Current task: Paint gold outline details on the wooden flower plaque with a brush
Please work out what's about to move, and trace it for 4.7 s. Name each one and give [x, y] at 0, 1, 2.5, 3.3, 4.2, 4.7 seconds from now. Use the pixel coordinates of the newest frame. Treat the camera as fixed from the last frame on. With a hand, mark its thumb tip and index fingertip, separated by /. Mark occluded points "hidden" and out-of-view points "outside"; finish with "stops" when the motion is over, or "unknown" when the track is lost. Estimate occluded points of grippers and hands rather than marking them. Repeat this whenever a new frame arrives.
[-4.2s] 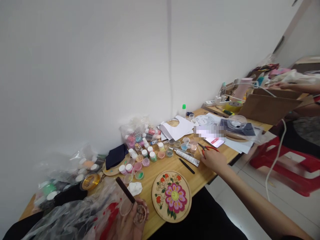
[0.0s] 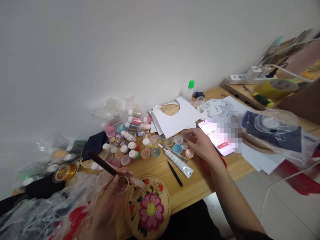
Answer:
dark-handled palette knife: [104, 165] [107, 166] [112, 169] [95, 156] [113, 149] [115, 148]
small clear lidded cup of brownish-gold pigment: [121, 185] [120, 193] [123, 192] [114, 182] [124, 181] [126, 181]
clear plastic dropper: [135, 181] [135, 174] [141, 124] [151, 136] [144, 171] [142, 179]
left hand: [122, 177]/[124, 174] [119, 180]/[128, 177] [122, 181]/[128, 180] [111, 170]/[120, 165] [122, 167]/[130, 166] [125, 167]/[133, 167]
right hand: [188, 141]/[185, 136] [150, 184]/[137, 182] [146, 125]/[147, 124] [160, 118]/[160, 122] [153, 164]/[150, 165] [147, 170]/[149, 172]

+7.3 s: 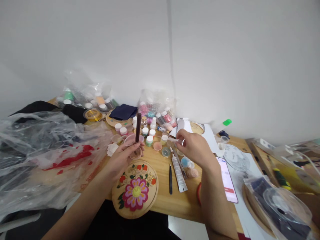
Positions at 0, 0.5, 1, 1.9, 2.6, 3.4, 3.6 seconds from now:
dark-handled palette knife: [138, 129] [140, 129] [141, 131] [161, 145] [182, 134] hidden hidden
small clear lidded cup of brownish-gold pigment: [137, 153] [137, 153] [138, 154] [155, 167] [159, 155] [43, 82] [15, 74]
clear plastic dropper: [170, 139] [167, 149] [164, 147] hidden hidden hidden hidden
left hand: [142, 143]/[142, 143] [144, 143]/[143, 143] [145, 144]/[146, 147] [162, 161]/[160, 162] [167, 139]/[170, 147] [28, 87]/[58, 70] outside/[33, 57]
right hand: [178, 142]/[176, 140] [173, 156]/[170, 151] [168, 157]/[166, 151] [162, 139]/[162, 137] [187, 125]/[184, 126] unknown

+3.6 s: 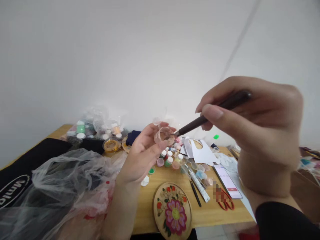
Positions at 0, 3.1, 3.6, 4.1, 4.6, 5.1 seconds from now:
dark-handled palette knife: [206, 118] hidden hidden [206, 141] [207, 153] [209, 151]
left hand: [170, 139]/[167, 125] [160, 130]/[168, 125] [162, 129]/[169, 126] [161, 128]/[168, 125] [164, 127]/[171, 124] [164, 128]/[171, 126]

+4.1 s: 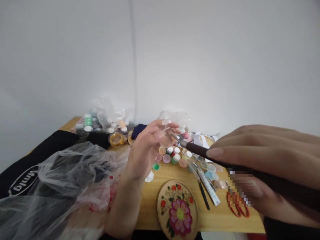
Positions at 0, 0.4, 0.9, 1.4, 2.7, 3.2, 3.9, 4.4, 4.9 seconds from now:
dark-handled palette knife: [235, 168] [232, 183] [235, 176] [235, 176] hidden [283, 189] [256, 221] [244, 221] [223, 205]
small clear lidded cup of brownish-gold pigment: [169, 137] [171, 135] [174, 136] [174, 137] [184, 142] [216, 164] [211, 193] [199, 198] [190, 190]
left hand: [164, 131]/[174, 126] [168, 129]/[178, 125] [169, 131]/[178, 127] [168, 131]/[178, 128] [180, 136]/[190, 135] [211, 155]/[222, 156] [206, 184]/[212, 185] [193, 187]/[199, 190] [187, 179]/[192, 183]
right hand: [236, 171]/[214, 160] [213, 172]/[205, 169] [219, 170]/[204, 160] [221, 171]/[204, 162] unknown

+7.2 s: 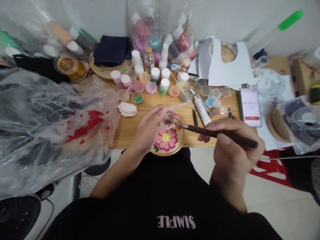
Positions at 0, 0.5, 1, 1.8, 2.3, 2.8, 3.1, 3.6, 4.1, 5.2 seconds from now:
dark-handled palette knife: [215, 134] [218, 133] [212, 137] [205, 136] [205, 136] [206, 135] [204, 135] [203, 136] [201, 135] [204, 137]
small clear lidded cup of brownish-gold pigment: [169, 119] [167, 118] [146, 109] stops
left hand: [167, 108]/[172, 113] [165, 105]/[172, 111] [140, 95]/[149, 103] [141, 95]/[149, 105] [141, 96]/[148, 105] stops
right hand: [218, 132]/[211, 129] [225, 132]/[221, 128] [214, 138]/[213, 135] [205, 136]/[202, 133] [204, 135]/[202, 132] [205, 135]/[202, 132] [203, 135]/[200, 133] [202, 135]/[200, 133] [202, 136]/[199, 133] [205, 137]/[201, 134]

